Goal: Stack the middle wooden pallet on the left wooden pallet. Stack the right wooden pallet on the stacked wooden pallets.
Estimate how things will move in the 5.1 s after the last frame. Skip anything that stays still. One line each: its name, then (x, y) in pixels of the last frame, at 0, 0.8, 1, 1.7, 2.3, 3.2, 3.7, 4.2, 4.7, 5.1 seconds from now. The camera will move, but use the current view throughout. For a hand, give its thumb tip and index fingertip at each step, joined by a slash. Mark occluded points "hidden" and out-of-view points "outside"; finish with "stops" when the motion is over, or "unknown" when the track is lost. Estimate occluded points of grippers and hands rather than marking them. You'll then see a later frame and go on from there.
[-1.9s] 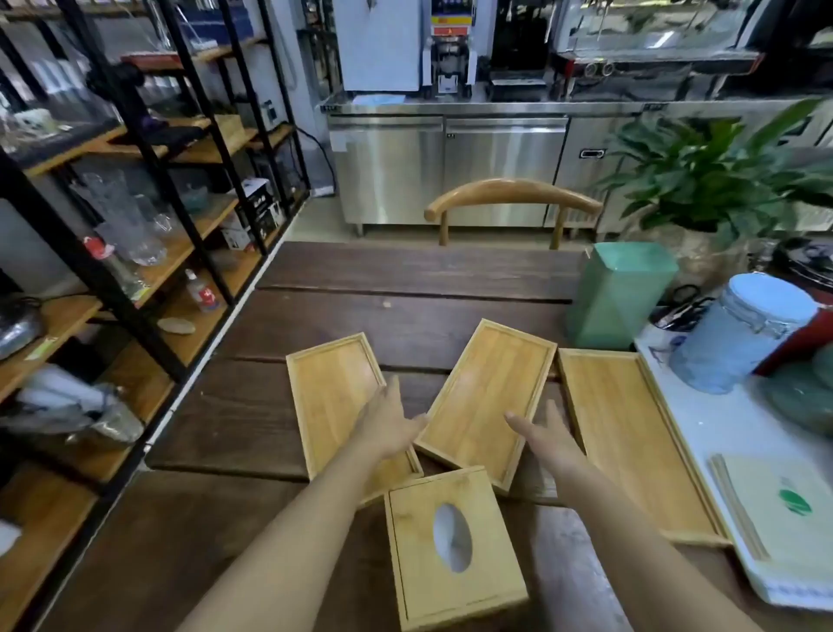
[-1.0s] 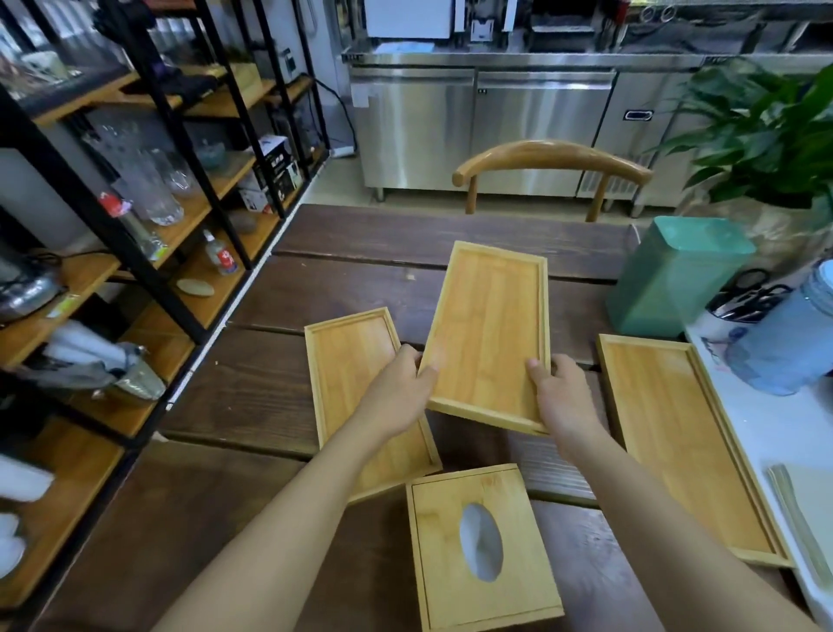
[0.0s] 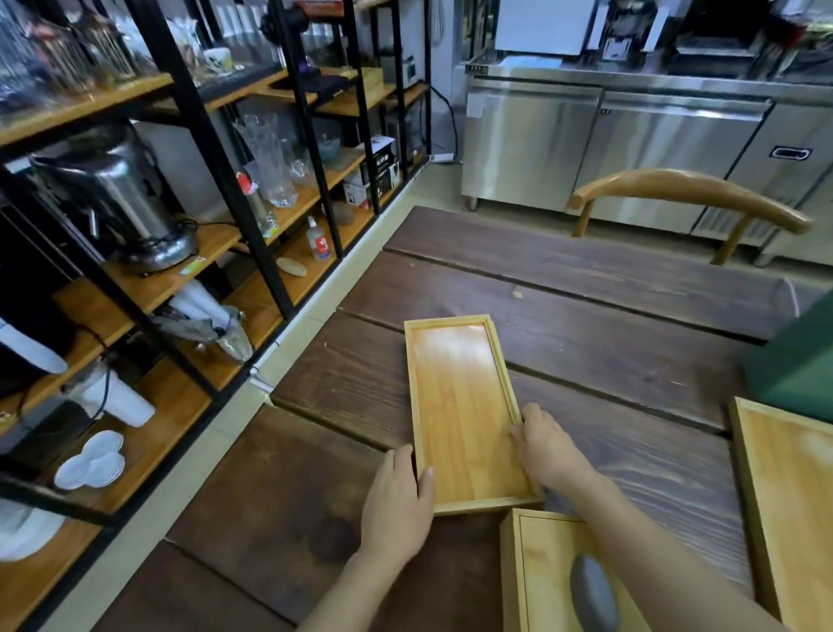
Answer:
rectangular bamboo tray: (465, 410) (467, 410) (468, 411) (464, 414) (464, 414) (464, 414) (464, 414) (506, 410) (548, 406) (582, 403)
rectangular bamboo tray: (797, 508) (797, 508) (797, 508) (797, 508) (767, 516) (492, 363) (462, 396) (470, 400) (475, 402) (576, 395)
left hand: (430, 459)/(422, 444) (431, 450)/(417, 419) (435, 448)/(417, 419) outside/(763, 486) (727, 544)/(714, 514) (446, 385)/(438, 382) (415, 425)/(412, 430) (428, 426)/(413, 407) (441, 425)/(426, 398) (545, 411)/(543, 392)
right hand: (513, 421)/(516, 416) (514, 425)/(515, 437) (512, 424)/(514, 434) outside outside (549, 388)/(548, 394) (509, 407)/(512, 410) (518, 413)/(525, 402) (525, 417)/(520, 418) (632, 416)/(620, 427)

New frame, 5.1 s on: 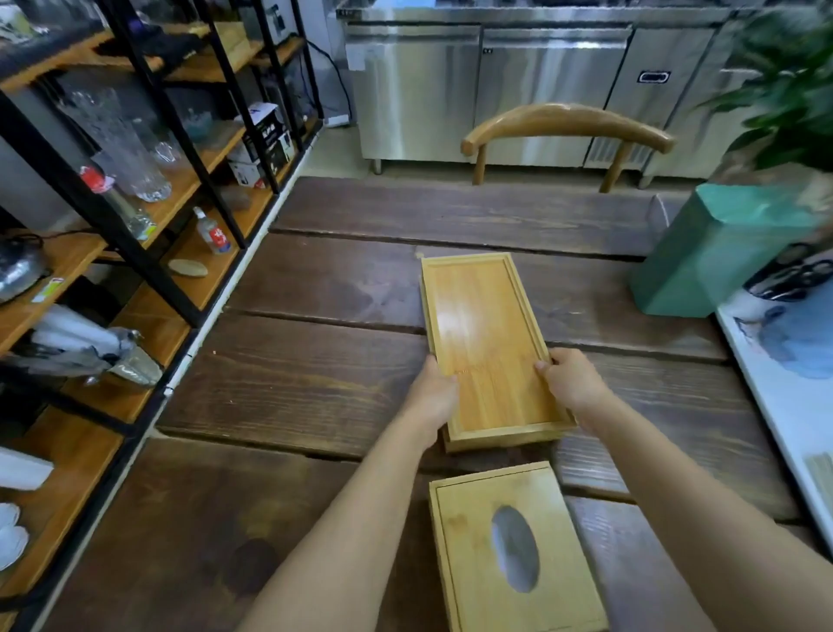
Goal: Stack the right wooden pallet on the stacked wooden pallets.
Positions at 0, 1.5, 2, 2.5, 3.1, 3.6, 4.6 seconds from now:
rectangular bamboo tray: (489, 354) (728, 440) (734, 433) (721, 431) (728, 432) (729, 431) (719, 428)
rectangular bamboo tray: (489, 362) (730, 447) (733, 441) (719, 436) (727, 437) (727, 437) (719, 433)
rectangular bamboo tray: (489, 345) (724, 430) (729, 424) (717, 422) (723, 427) (723, 426) (715, 420)
left hand: (455, 371)/(452, 352) (696, 464)/(680, 435) (693, 476)/(676, 429) (681, 393)/(656, 357) (691, 398)/(650, 353) (680, 401)/(642, 357) (679, 386)/(641, 351)
right hand: (536, 356)/(527, 369) (801, 481)/(822, 515) outside (806, 464)/(792, 428) (793, 446)/(784, 410) (796, 448)/(784, 408) (795, 448)/(774, 406)

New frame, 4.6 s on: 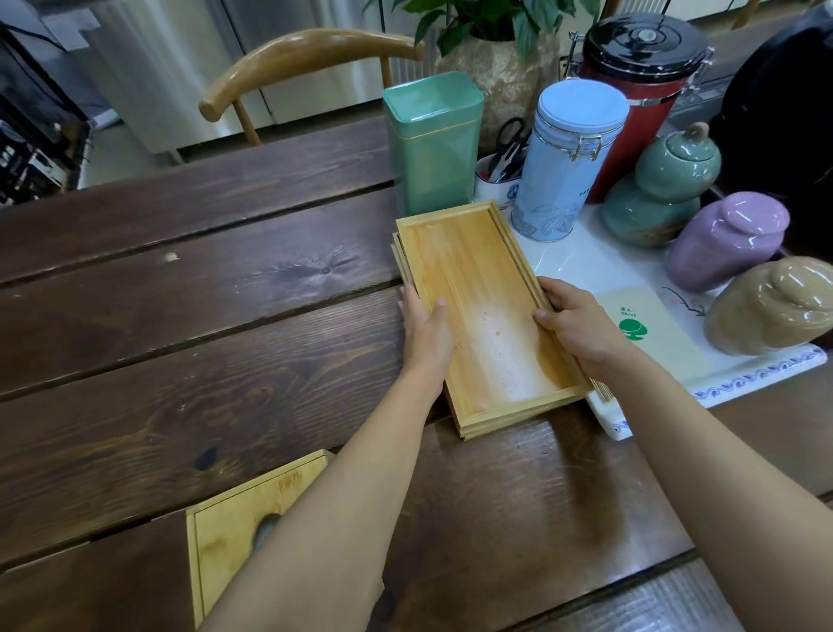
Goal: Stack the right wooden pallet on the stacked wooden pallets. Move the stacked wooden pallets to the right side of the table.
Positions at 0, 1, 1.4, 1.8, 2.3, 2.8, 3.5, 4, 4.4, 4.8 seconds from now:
bamboo tissue box with oval opening: (268, 547) (268, 547) (268, 547) (268, 547) (268, 547) (268, 547) (268, 547) (268, 547) (268, 547) (289, 548)
left hand: (438, 298)/(406, 276) (451, 317)/(416, 294) (510, 432)/(474, 350) (484, 430)/(473, 415) (483, 425)/(474, 412) (507, 407)/(447, 362) (416, 266)/(404, 262) (414, 268)/(395, 264) (351, 312)/(337, 298) (215, 514)/(203, 492)
right hand: (538, 315)/(516, 284) (533, 305)/(528, 278) (557, 409)/(542, 359) (568, 412)/(567, 386) (569, 404)/(579, 390) (558, 388)/(560, 335) (502, 252)/(497, 248) (500, 255)/(493, 249) (472, 267)/(477, 248) (309, 490)/(350, 429)

